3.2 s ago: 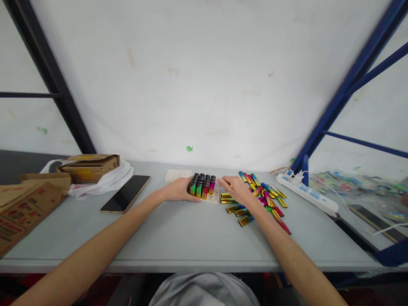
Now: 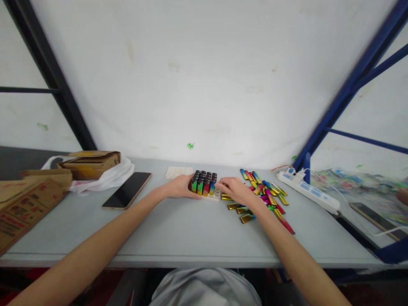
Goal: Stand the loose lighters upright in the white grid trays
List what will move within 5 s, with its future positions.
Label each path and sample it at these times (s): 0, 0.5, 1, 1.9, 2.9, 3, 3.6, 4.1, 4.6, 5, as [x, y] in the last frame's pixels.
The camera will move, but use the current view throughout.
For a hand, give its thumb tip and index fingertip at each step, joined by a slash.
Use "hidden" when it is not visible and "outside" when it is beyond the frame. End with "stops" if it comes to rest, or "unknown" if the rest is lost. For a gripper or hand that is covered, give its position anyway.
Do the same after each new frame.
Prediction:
green and gold lighter: hidden [230, 192] [229, 175] [227, 184] [225, 189] [221, 193] [212, 189] stops
blue and gold lighter: [244, 175] [244, 175] [244, 175] [244, 175] [244, 175] [244, 175] [244, 175] [243, 173] [238, 180] [235, 180]
right hand: [217, 184]/[222, 191] [232, 194]/[231, 193] [231, 177]/[229, 176] [224, 174]/[223, 185] [220, 182]/[223, 189] [218, 184]/[225, 192] [209, 193]/[219, 196] [240, 174]/[241, 168] [238, 182]/[236, 178] [235, 180]/[232, 180]

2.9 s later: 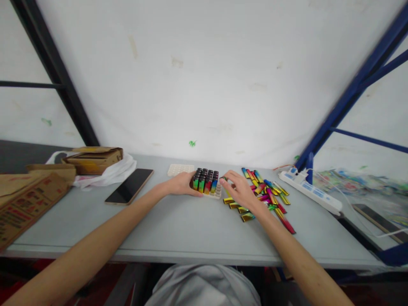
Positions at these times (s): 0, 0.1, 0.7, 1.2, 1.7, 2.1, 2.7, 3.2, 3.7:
green and gold lighter: [226, 187] [222, 191] [213, 187] stops
blue and gold lighter: [245, 173] [245, 173] [245, 173] [244, 172] [239, 179] [237, 178] [236, 171] [229, 181] [231, 177]
right hand: [221, 180]/[225, 188] [219, 182]/[226, 191] [210, 191]/[220, 194] [242, 173]/[242, 167] [239, 181]/[237, 177] [236, 179]/[233, 178] [234, 166]/[232, 168] [226, 171]/[231, 186] [230, 166]/[223, 175]

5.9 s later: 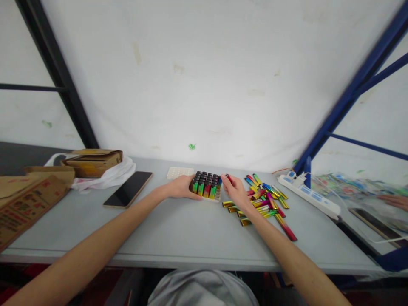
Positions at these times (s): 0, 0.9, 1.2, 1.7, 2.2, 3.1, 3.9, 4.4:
red and gold lighter: [229, 180] [225, 184] [220, 186] stops
silver and gold lighter: hidden hidden hidden [236, 192] [234, 185] [233, 175] [233, 179] [225, 189]
right hand: [222, 176]/[226, 187] [222, 181]/[228, 189] [220, 184]/[221, 186] [236, 180]/[234, 181] [232, 188]/[229, 185] [232, 170]/[229, 179] [227, 176]/[232, 186] [223, 182]/[230, 191]

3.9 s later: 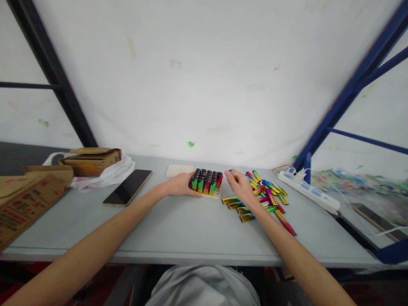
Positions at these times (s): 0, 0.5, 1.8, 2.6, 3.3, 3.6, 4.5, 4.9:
silver and gold lighter: [233, 176] [225, 186] [219, 185] [219, 185] [219, 185] [219, 185] hidden hidden
blue and gold lighter: hidden hidden [251, 177] [239, 170] [231, 180] [232, 176] [219, 187] [219, 187]
right hand: [227, 173]/[232, 183] [223, 179]/[230, 188] [249, 175]/[250, 171] [236, 172]/[234, 174] [222, 177]/[230, 186] [224, 174]/[228, 181] [218, 187]/[224, 193] [238, 178]/[237, 176]

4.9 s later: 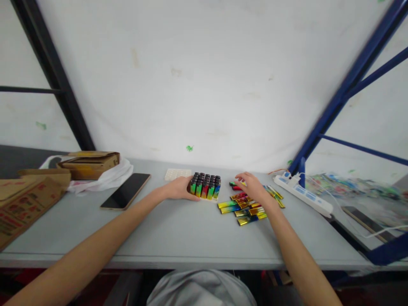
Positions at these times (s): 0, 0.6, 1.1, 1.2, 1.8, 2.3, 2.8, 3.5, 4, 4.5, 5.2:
white grid tray: [205, 196] [205, 197] [205, 197] [205, 197] [205, 196] [205, 196] [206, 197] [212, 186] [214, 178] stops
white grid tray: [178, 174] [178, 174] [178, 174] [178, 174] [178, 174] [178, 174] [178, 174] [178, 174] [178, 174] [195, 185] [217, 191]
red and gold lighter: [238, 188] [238, 184] [230, 179] [228, 181] [228, 185] [223, 192] [218, 194] [225, 174] stops
green and gold lighter: [234, 184] [234, 184] [234, 184] [234, 184] [234, 184] [234, 184] [234, 184] [234, 184] [236, 184] [238, 176] [236, 181]
left hand: [200, 201]/[200, 183] [200, 201]/[198, 184] [200, 201]/[200, 183] [200, 201]/[200, 183] [200, 201]/[200, 183] [200, 201]/[200, 183] [199, 201]/[200, 182] [208, 190]/[204, 180] [203, 179]/[199, 165] [181, 190]/[185, 181] [205, 202]/[203, 186]
right hand: [236, 182]/[235, 180] [235, 184]/[233, 183] [228, 176]/[227, 178] [227, 174]/[225, 183] [226, 174]/[226, 189] [221, 185]/[222, 186] [219, 192]/[220, 191] [239, 181]/[239, 177] [235, 187]/[235, 185] [232, 177]/[229, 175] [228, 179]/[235, 187]

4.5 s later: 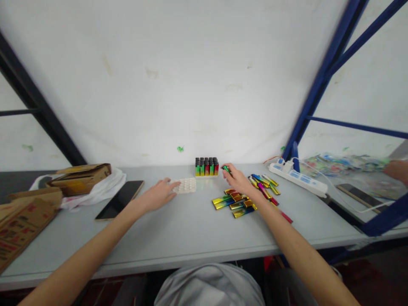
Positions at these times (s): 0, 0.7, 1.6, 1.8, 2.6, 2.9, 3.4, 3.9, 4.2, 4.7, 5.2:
white grid tray: [184, 185] [203, 188] [200, 186] [199, 187] [203, 189] [201, 188] [204, 190] stops
green and gold lighter: [227, 170] [223, 176] [201, 175] [199, 175] [188, 180] stops
red and gold lighter: hidden hidden hidden hidden hidden [237, 185] [226, 173] [225, 178] [222, 178] [220, 181] [216, 175]
left hand: [176, 192]/[179, 182] [200, 200]/[197, 185] [205, 195]/[202, 178] [206, 197]/[202, 179] [205, 197]/[202, 182] [200, 197]/[196, 186] [203, 199]/[199, 188] [206, 200]/[202, 190] stops
right hand: [223, 172]/[221, 170] [219, 175]/[227, 181] [211, 175]/[212, 177] [209, 176]/[209, 176] [220, 177]/[220, 175] [234, 189]/[233, 188] [223, 174]/[220, 175] [220, 168]/[222, 179] [219, 167]/[223, 183] [218, 173]/[223, 185] [215, 171]/[211, 175]

